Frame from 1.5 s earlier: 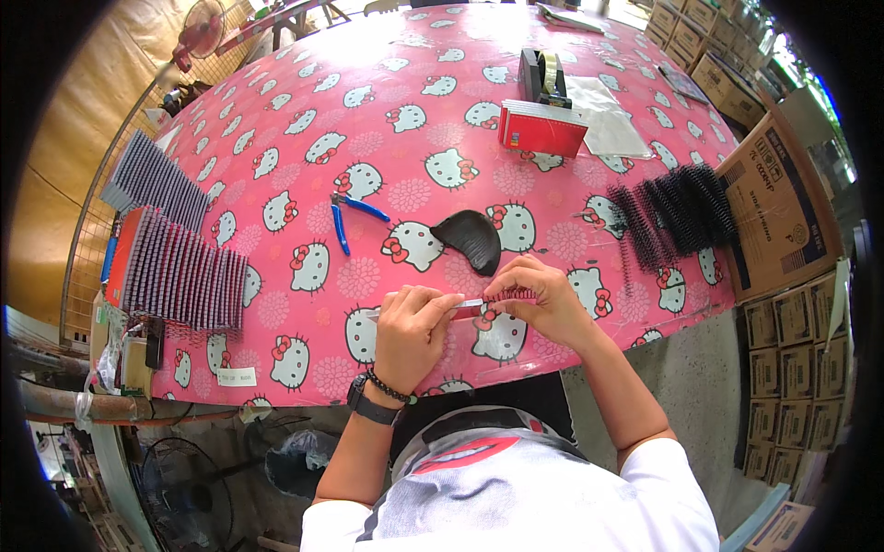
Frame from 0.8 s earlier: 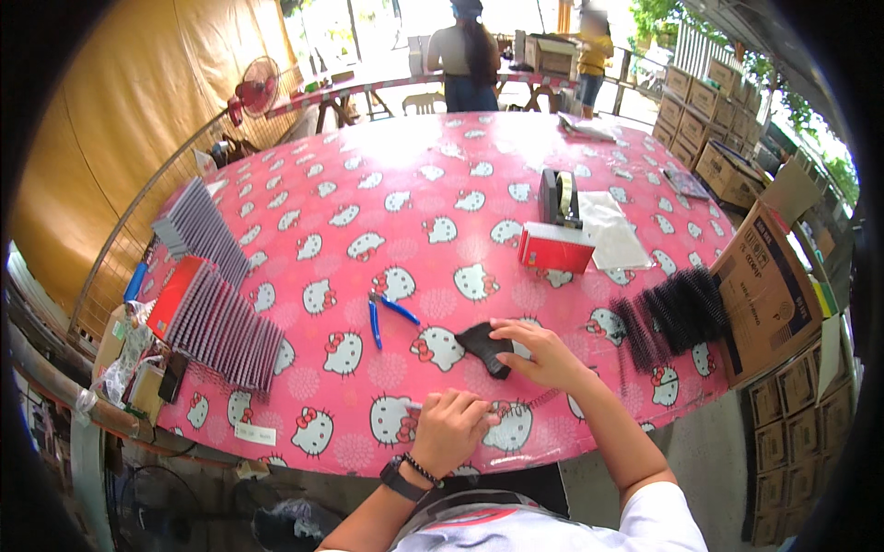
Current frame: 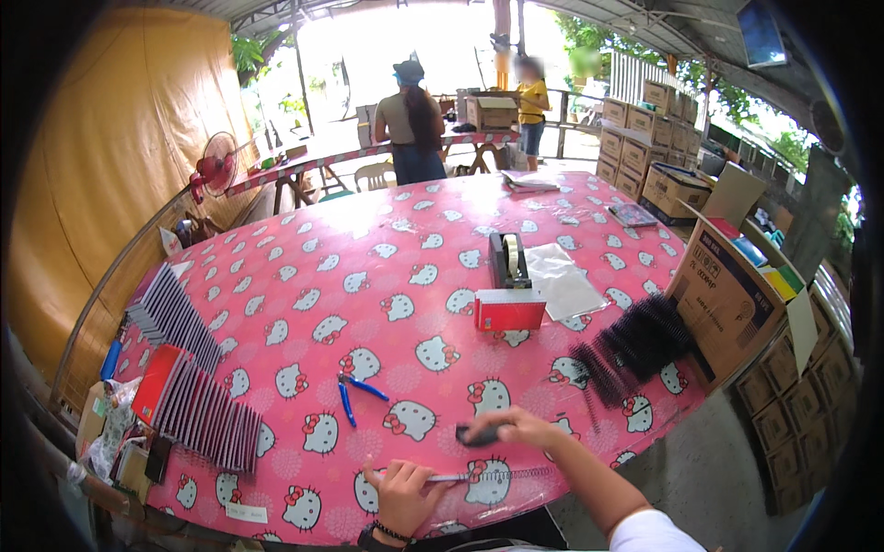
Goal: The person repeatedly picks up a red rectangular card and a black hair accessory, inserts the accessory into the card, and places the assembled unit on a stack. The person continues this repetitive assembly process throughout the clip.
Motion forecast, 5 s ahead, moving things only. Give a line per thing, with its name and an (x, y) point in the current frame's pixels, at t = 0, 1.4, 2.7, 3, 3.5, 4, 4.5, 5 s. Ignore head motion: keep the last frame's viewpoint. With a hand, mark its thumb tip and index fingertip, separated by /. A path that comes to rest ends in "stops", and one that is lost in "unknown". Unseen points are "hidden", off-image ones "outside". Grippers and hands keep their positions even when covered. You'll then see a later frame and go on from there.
black curved rubber pad: (478, 435) (430, 464) (472, 425) stops
small red notebook: (435, 479) (429, 480) (446, 479) (448, 483) (451, 486) (448, 476) (391, 474) (96, 373)
black spiral binding coil: (507, 475) (473, 480) (453, 468) (452, 471) (455, 469) (457, 466) (393, 451) (90, 342)
left hand: (452, 485)/(435, 477) (422, 483)/(401, 470) (439, 472)/(440, 459) (436, 472)/(433, 456) (429, 468)/(428, 456) (436, 470)/(433, 461) (348, 452)/(349, 442) (67, 326)/(72, 322)
right hand: (489, 449)/(465, 441) (431, 472)/(419, 459) (432, 496)/(436, 455) (445, 517)/(447, 455) (451, 470)/(448, 454) (443, 471)/(448, 457) (430, 459)/(433, 421) (474, 450)/(469, 430)

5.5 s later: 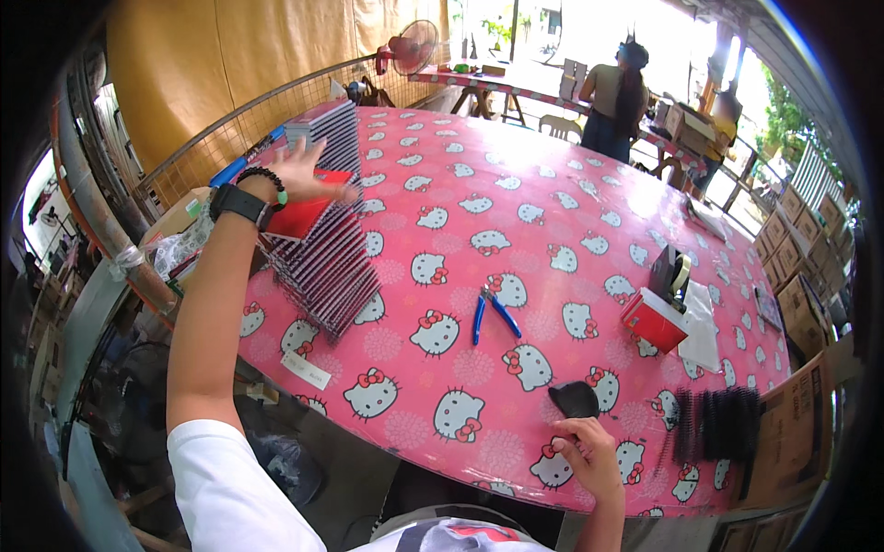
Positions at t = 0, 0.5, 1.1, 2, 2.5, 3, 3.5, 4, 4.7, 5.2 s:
black curved rubber pad: (575, 400) (575, 400) (575, 400) (575, 400) (575, 400) (575, 400) (575, 400) (575, 400) (575, 400) (539, 414)
small red notebook: (307, 201) (301, 188) (288, 197) stops
small red notebook: hidden hidden (659, 324) (537, 441) (536, 438) (537, 440) (537, 440) (539, 438) (518, 438) (512, 447)
black spiral binding coil: hidden hidden hidden (679, 417) (622, 430) (600, 445) (605, 449) (606, 455) (573, 469) (557, 484)
left hand: (347, 198)/(327, 143) (287, 233)/(293, 156) (510, 369)/(496, 284) (531, 443)/(544, 439) (533, 439)/(546, 430) (538, 442)/(548, 435) (537, 443)/(547, 437) (539, 442)/(545, 435) (546, 470)/(549, 455) (537, 465)/(541, 455)
right hand: (554, 445)/(558, 426) (617, 373)/(618, 363) (632, 353)/(637, 347) (667, 416)/(675, 417) (611, 436)/(614, 417) (573, 448)/(580, 440) (575, 450)/(577, 443) (571, 458)/(575, 447) (569, 449)/(570, 419) (542, 446)/(538, 394)

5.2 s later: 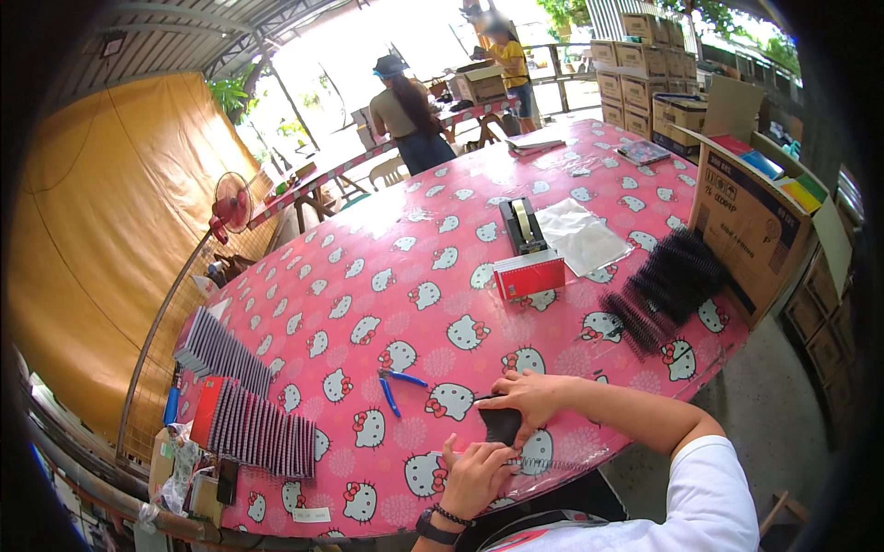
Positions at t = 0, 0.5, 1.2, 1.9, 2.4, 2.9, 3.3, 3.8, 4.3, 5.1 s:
black curved rubber pad: (500, 421) (531, 425) (517, 454) (526, 445) (526, 430) (520, 418) (517, 455) (534, 456) (506, 454) (488, 441)
small red notebook: (482, 466) (482, 466) (466, 471) (479, 461) (472, 453) (479, 456) (472, 463) (472, 473) (454, 470) (479, 472)
black spiral binding coil: (547, 465) (550, 469) (527, 470) (541, 465) (528, 454) (517, 442) (508, 456) (518, 473) (494, 476) (511, 468)
left hand: (516, 464)/(513, 455) (504, 470)/(490, 458) (498, 474)/(476, 447) (488, 466)/(468, 454) (486, 460)/(468, 449) (484, 454)/(468, 445) (480, 463)/(461, 454) (486, 479)/(465, 470) (481, 476)/(438, 452) (487, 475)/(450, 460)
right hand: (520, 443)/(483, 408) (542, 428)/(520, 424) (522, 463)/(507, 448) (525, 451)/(511, 440) (525, 473)/(506, 431) (522, 451)/(498, 428) (527, 489)/(498, 450) (534, 466)/(511, 452) (512, 467)/(498, 449) (478, 452)/(470, 442)

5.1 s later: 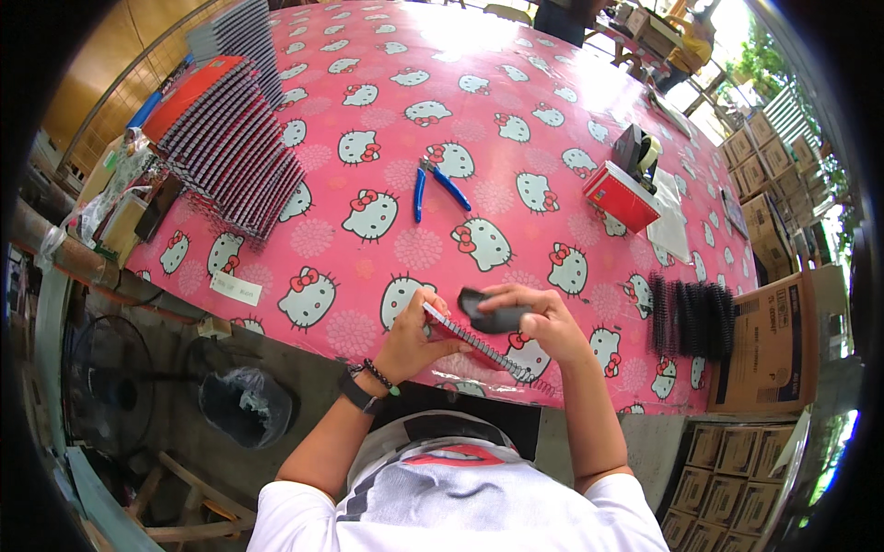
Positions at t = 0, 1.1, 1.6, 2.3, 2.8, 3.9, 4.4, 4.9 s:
black curved rubber pad: (493, 313) hidden hidden (550, 258) stops
small red notebook: (463, 341) (514, 282) (508, 291) (169, 79) (199, 83) (182, 92) stops
small red notebook: hidden hidden hidden hidden (628, 201) (483, 310) (495, 319) (478, 292)
black spiral binding coil: (497, 357) (540, 286) (527, 279) (134, 68) hidden hidden hidden hidden
left hand: (466, 348)/(439, 307) (511, 287)/(504, 267) (511, 282)/(499, 266) (120, 99)/(117, 107) (196, 95)/(184, 79) (462, 308)/(460, 282) (481, 321)/(506, 305) (463, 295)/(490, 279)
right hand: (499, 324)/(482, 303) (520, 292)/(533, 265) (513, 281)/(529, 264) (487, 326)/(490, 281) (619, 225)/(624, 212) (515, 305)/(519, 294) (612, 285)/(611, 288) (649, 303)/(655, 299)

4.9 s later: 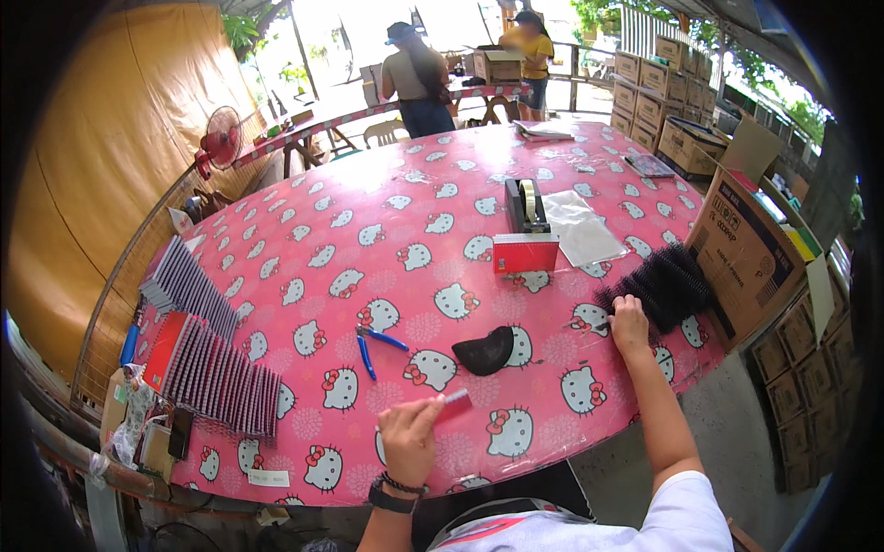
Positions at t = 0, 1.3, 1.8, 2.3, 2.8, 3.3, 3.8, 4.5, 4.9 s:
black curved rubber pad: (485, 352) (485, 352) (485, 352) (488, 351) (498, 357) (485, 357) (497, 411) (479, 402) (478, 409)
small red notebook: (439, 410) (464, 407) (460, 406) (449, 419) (445, 416) (446, 418) stops
black spiral binding coil: (612, 308) (513, 389) (513, 393) (535, 428) (530, 424) (532, 426) (519, 438) (506, 431) (475, 422)
left hand: (430, 417)/(441, 397) (466, 407)/(464, 398) (473, 413)/(468, 393) (501, 418)/(490, 407) (489, 425)/(485, 408) (489, 426)/(482, 410) (464, 432)/(452, 421) (465, 434)/(431, 390) (448, 426)/(428, 413)
right hand: (614, 313)/(617, 307) (502, 400)/(493, 389) (497, 403)/(477, 372) (500, 343)/(510, 311) (500, 382)/(495, 356) (484, 382)/(480, 352) (500, 424)/(487, 409) (481, 419)/(471, 405) (486, 408)/(466, 406)

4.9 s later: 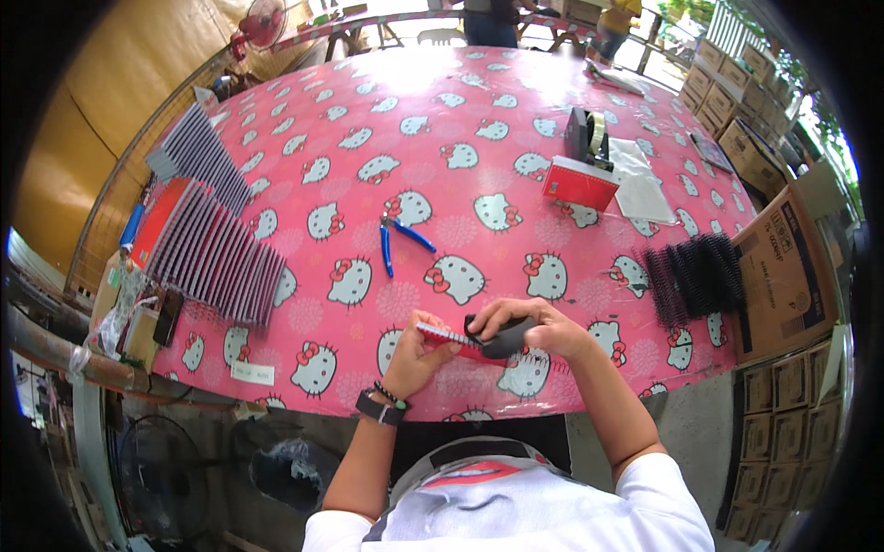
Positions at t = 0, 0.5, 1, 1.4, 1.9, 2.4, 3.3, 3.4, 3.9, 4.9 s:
black curved rubber pad: (503, 337) (464, 315) (548, 262) stops
small red notebook: (457, 344) (469, 346) (479, 333) (473, 329) (472, 344) (126, 267) (161, 201) (157, 211) stops
small red notebook: hidden hidden hidden hidden hidden hidden (574, 183) (574, 183) (581, 177) (505, 343)
black spiral binding coil: (490, 349) (488, 342) (494, 320) (501, 324) (476, 329) (122, 236) hidden hidden hidden hidden
left hand: (457, 347)/(438, 327) (461, 345)/(441, 326) (454, 322)/(439, 308) (476, 333)/(465, 319) (473, 336)/(461, 324) (73, 252)/(79, 237) (177, 217)/(140, 168) (172, 203)/(134, 158) (282, 302)/(227, 252) (490, 347)/(503, 334)
right hand: (513, 338)/(486, 329) (463, 328)/(459, 314) (540, 280)/(549, 256) (475, 339)/(487, 309) (472, 341)/(478, 320) (535, 301)/(541, 266) (575, 236)/(577, 226) (580, 221)/(583, 209) (598, 174)/(599, 174) (629, 265)/(636, 262)

